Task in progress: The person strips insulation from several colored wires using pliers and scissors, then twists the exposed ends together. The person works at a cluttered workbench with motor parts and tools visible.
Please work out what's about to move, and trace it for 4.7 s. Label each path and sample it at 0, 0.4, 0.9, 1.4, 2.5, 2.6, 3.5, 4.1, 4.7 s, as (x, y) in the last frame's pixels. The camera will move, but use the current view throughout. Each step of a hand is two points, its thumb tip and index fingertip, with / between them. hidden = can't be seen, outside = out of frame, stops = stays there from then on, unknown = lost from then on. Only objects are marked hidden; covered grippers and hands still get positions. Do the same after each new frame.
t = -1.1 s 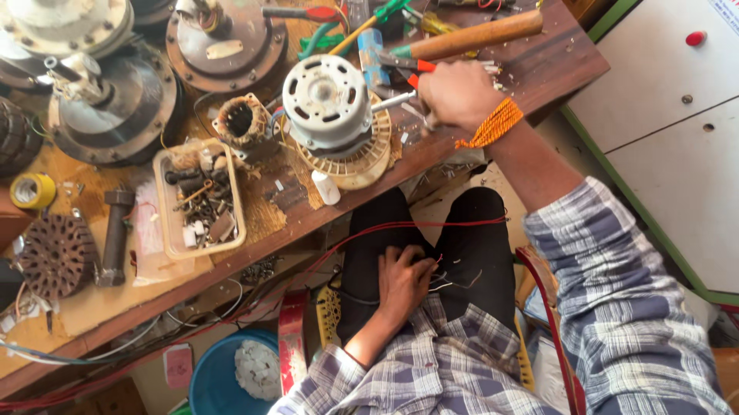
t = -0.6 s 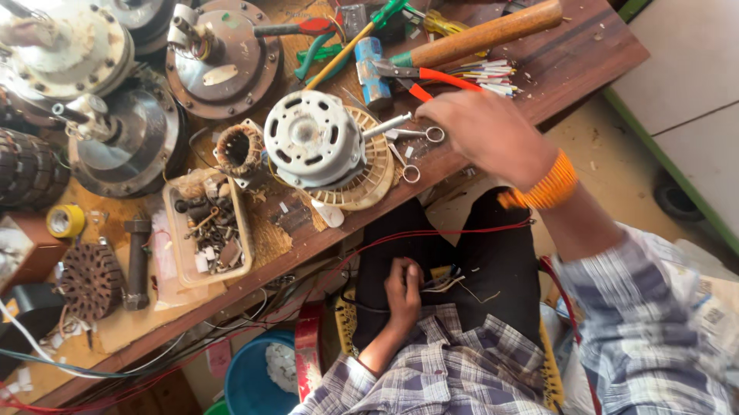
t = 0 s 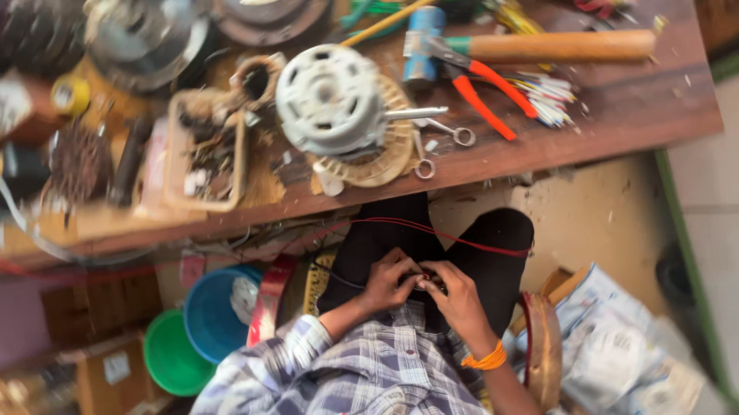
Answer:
black cable with colored wire ends: (416, 288) (441, 274) (420, 288) (420, 281) (458, 287) (458, 290) (448, 289) (444, 289) (437, 286)
left hand: (419, 277)/(418, 272) (441, 265)/(444, 260) (418, 278)/(427, 272) (419, 272)/(426, 268) (472, 273)/(473, 266) (474, 272)/(475, 265) (461, 276)/(463, 270) (453, 278)/(456, 272) (450, 267)/(450, 268)
right hand: (422, 281)/(425, 264) (454, 259)/(455, 253) (439, 282)/(441, 279) (447, 275)/(454, 279) outside outside outside outside outside

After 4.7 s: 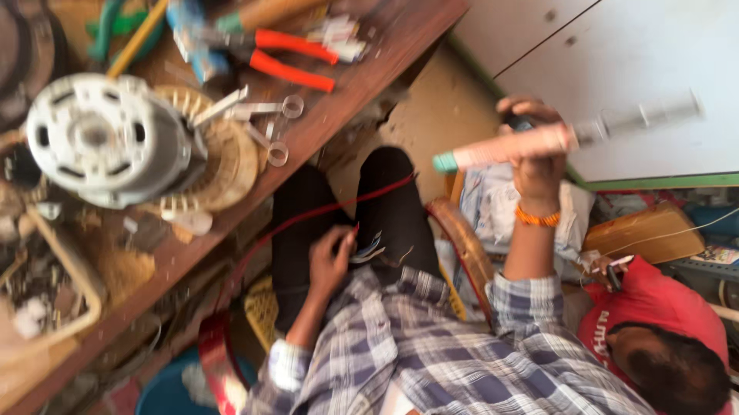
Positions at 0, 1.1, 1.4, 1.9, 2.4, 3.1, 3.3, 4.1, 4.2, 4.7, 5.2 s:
pliers with pink and black handles: (560, 138) (427, 214) (418, 219) (417, 244) (387, 244) (371, 243) (368, 246) (420, 208) (421, 211) (432, 238) (420, 241)
black cable with colored wire ends: (352, 254) (395, 278) (356, 249) (379, 266) (354, 265) (350, 256) (348, 255) (362, 205) (361, 215) (381, 242) (390, 240)
left hand: (352, 233)/(353, 233) (389, 232)/(391, 229) (352, 223)/(353, 218) (387, 240)/(388, 237) (351, 240)/(351, 235) (344, 234)/(340, 232) (344, 238)/(341, 230) (350, 176)/(355, 175) (342, 181)/(350, 181) (370, 192)/(375, 192) (379, 192)/(381, 191)
right hand: (524, 120)/(520, 111) (416, 238)/(389, 214) (417, 249)/(400, 215) (424, 279)/(417, 235) (379, 280)/(366, 240) (372, 270)/(368, 235) (364, 270)/(363, 233) (397, 241)/(406, 202) (411, 244)/(409, 206) (426, 268)/(424, 229) (419, 267)/(420, 226)

